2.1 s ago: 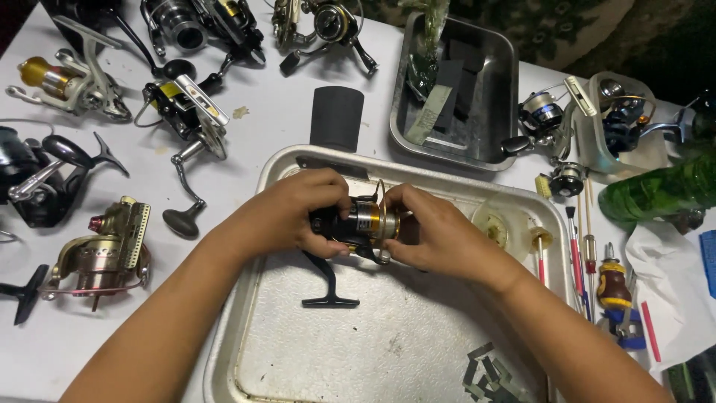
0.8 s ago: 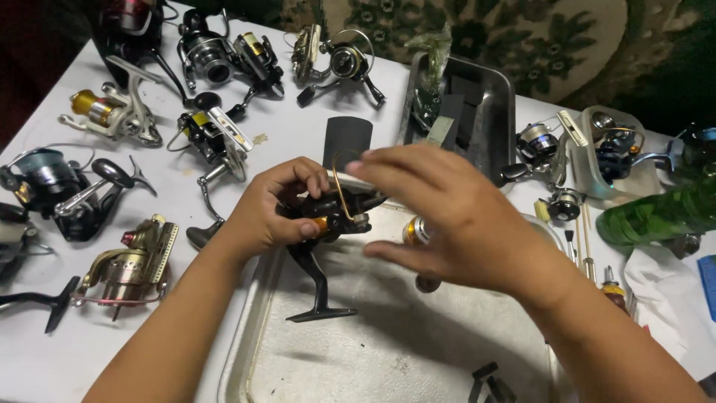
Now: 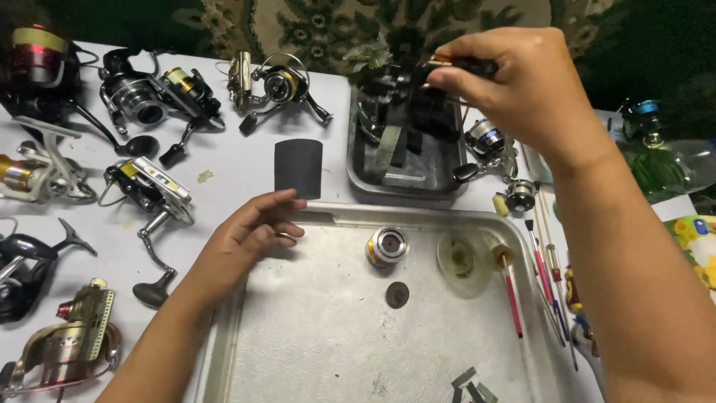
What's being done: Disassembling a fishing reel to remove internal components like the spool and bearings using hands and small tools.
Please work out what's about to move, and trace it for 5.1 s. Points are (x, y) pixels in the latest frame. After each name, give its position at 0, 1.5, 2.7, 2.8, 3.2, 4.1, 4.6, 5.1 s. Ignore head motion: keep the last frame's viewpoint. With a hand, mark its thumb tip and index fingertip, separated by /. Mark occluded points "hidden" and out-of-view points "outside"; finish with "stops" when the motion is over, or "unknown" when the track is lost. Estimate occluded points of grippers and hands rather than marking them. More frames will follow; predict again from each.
black spinning reel body with gold bail: (423, 98) (508, 58) (438, 85) (436, 79) (436, 85) (422, 121) (436, 119) (436, 119)
black fabric tool pouch: hidden (391, 35) (270, 192) (268, 193) (270, 172) (298, 162) (315, 158) (319, 161)
left hand: (271, 231)/(293, 197) (391, 17)/outside (249, 160)/(260, 159) (250, 156)/(257, 148) (295, 175)/(264, 127) (304, 191)/(300, 158) (308, 194)/(308, 123) (307, 188)/(329, 136)
right hand: (429, 80)/(441, 58) (536, 25)/(541, 34) (476, 62)/(469, 78) (476, 70)/(460, 87) (479, 81)/(460, 92) (440, 119)/(455, 107) (355, 119)/(347, 114) (340, 137)/(329, 136)

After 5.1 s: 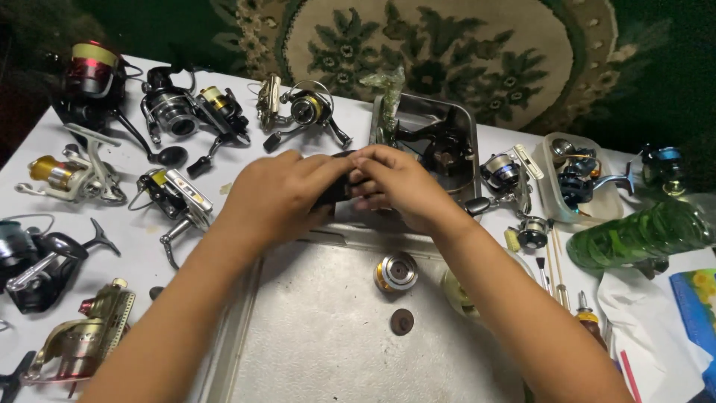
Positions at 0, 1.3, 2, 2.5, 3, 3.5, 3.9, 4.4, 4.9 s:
black fabric tool pouch: (336, 182) (375, 108) (354, 72) (360, 68) (336, 66) (258, 87) (221, 124) (253, 210) (245, 238)
silver folding multitool: hidden hidden hidden hidden (393, 121) (367, 144) (399, 135) (354, 146) (343, 158)
left hand: (323, 208)/(348, 161) (453, 72)/(431, 59) outside/(300, 40) outside/(278, 14) outside/(279, 45) (163, 45)/(186, 60) (124, 121)/(149, 121) (162, 205)/(188, 201) (163, 221)/(190, 213)
right hand: (358, 161)/(348, 159) (356, 139)/(387, 96) (353, 136)/(394, 79) (364, 134)/(419, 92) (369, 141)/(403, 96) (398, 138)/(384, 132) (426, 119)/(402, 144) (346, 142)/(350, 126) (339, 155)/(341, 126)

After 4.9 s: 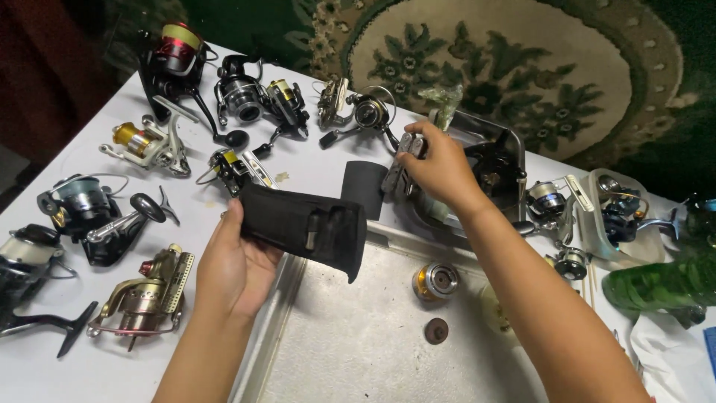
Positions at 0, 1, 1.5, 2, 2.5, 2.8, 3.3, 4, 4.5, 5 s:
black fabric tool pouch: (302, 227) (302, 223) (318, 194) (353, 145) (353, 137) (330, 134) (356, 121) (372, 79) (544, 103) (533, 100)
silver folding multitool: (404, 165) (386, 203) (390, 196) stops
black screwdriver bit holder: hidden hidden hidden hidden (413, 151) (401, 145) (429, 125) (542, 148) (639, 100) (620, 96)
left hand: (231, 200)/(256, 195) (219, 207)/(240, 199) (235, 184)/(247, 174) (281, 122)/(294, 115) (277, 113)/(288, 106) (254, 111)/(265, 101) (303, 119)/(290, 83) (300, 87)/(282, 52) (497, 106)/(497, 73) (526, 108)/(504, 103)
right hand: (399, 161)/(403, 134) (367, 183)/(375, 170) (374, 173)/(373, 158) (399, 177)/(398, 144) (417, 174)/(411, 138) (423, 150)/(415, 131) (445, 129)/(440, 111) (551, 76)/(514, 85) (562, 96)/(576, 91) (550, 106)/(559, 74)

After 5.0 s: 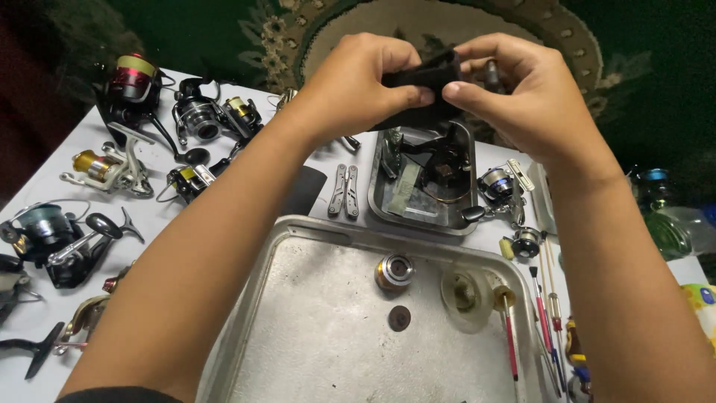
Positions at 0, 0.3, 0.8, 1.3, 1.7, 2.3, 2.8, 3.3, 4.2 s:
black fabric tool pouch: (427, 87) (420, 75) (363, 43) (192, 109) (194, 143) stops
black screwdriver bit holder: (492, 76) (488, 63) (388, 80) (306, 94) (249, 104) (323, 166) (318, 192) stops
left hand: (430, 96)/(411, 94) (352, 71)/(346, 27) (94, 276)/(96, 266) (159, 367)/(163, 350) (238, 322)/(243, 298) (315, 206)/(311, 202) (302, 214)/(301, 200) (302, 249)/(306, 223) (388, 289)/(403, 250)
right hand: (447, 92)/(452, 63) (457, 74)/(470, 60) (391, 50)/(401, 38) (206, 100)/(221, 87) (223, 105)/(243, 108) (326, 151)/(326, 136) (323, 163)/(322, 154) (441, 190)/(433, 175) (559, 333)/(557, 316)

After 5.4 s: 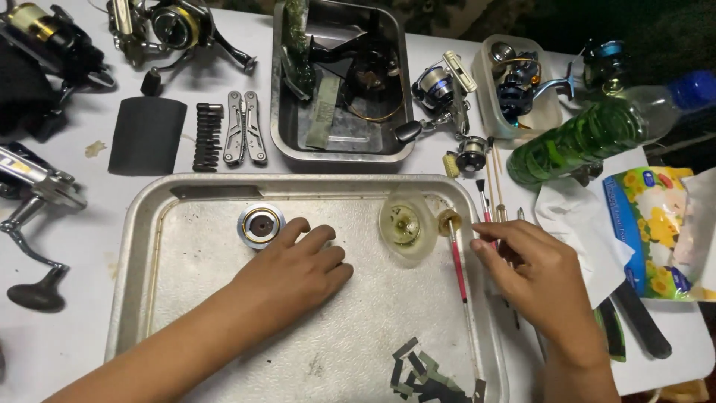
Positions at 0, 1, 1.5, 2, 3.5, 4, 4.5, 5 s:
round dark brown drag knob: hidden (331, 207) (368, 244) (368, 247) (358, 256) (353, 255) (353, 260) (356, 255)
long thin screwdriver with clear red handle: (502, 217) (502, 217) (502, 217) (502, 217) (502, 217) (495, 220) (509, 212) (653, 255)
small dark sandpaper strip: (405, 348) (405, 348) (405, 348) (407, 347) (404, 323) stops
left hand: (319, 271)/(327, 274) (335, 229)/(345, 197) (363, 267)/(384, 203) (362, 270)/(383, 213) (346, 276)/(369, 226) (336, 277)/(359, 228) (348, 285)/(369, 238) (355, 280)/(378, 226)
right hand: (477, 246)/(475, 232) (478, 316)/(465, 293) (415, 353)/(410, 333) (420, 348)/(424, 350) (544, 262)/(539, 245) (493, 230)/(488, 216) (506, 221)/(502, 205) (638, 233)/(632, 210)

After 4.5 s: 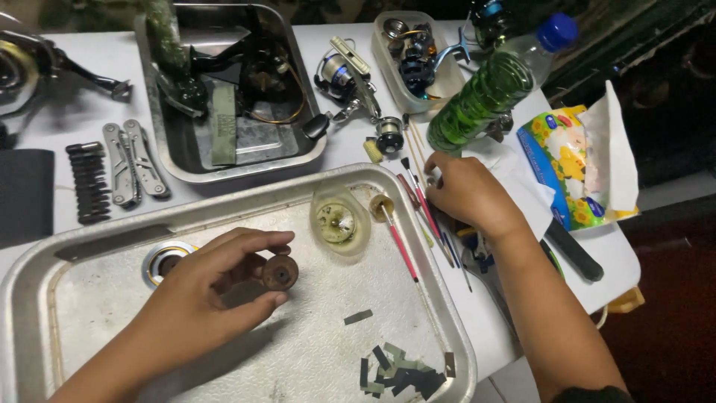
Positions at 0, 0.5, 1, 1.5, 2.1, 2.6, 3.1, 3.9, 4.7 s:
round dark brown drag knob: (280, 272) (279, 266) (277, 275) (274, 273) (258, 284) (232, 342) (261, 316) (259, 306) (257, 307)
long thin screwdriver with clear red handle: (436, 181) (561, 190) (459, 256) (428, 262) (455, 254) (388, 307) (383, 292) (361, 307) (349, 297)
left hand: (281, 299)/(293, 244) (283, 293)/(296, 230) (285, 304)/(301, 242) (285, 301)/(299, 234) (270, 310)/(288, 233) (244, 365)/(260, 324) (271, 332)/(286, 306) (280, 316)/(270, 297) (276, 315)/(267, 300)
right hand: (435, 190)/(429, 176) (546, 172)/(537, 153) (534, 254)/(528, 226) (500, 279)/(493, 228) (475, 259)/(467, 234) (402, 308)/(381, 305) (392, 298)/(371, 292) (377, 317)/(345, 307) (381, 301)/(336, 293)

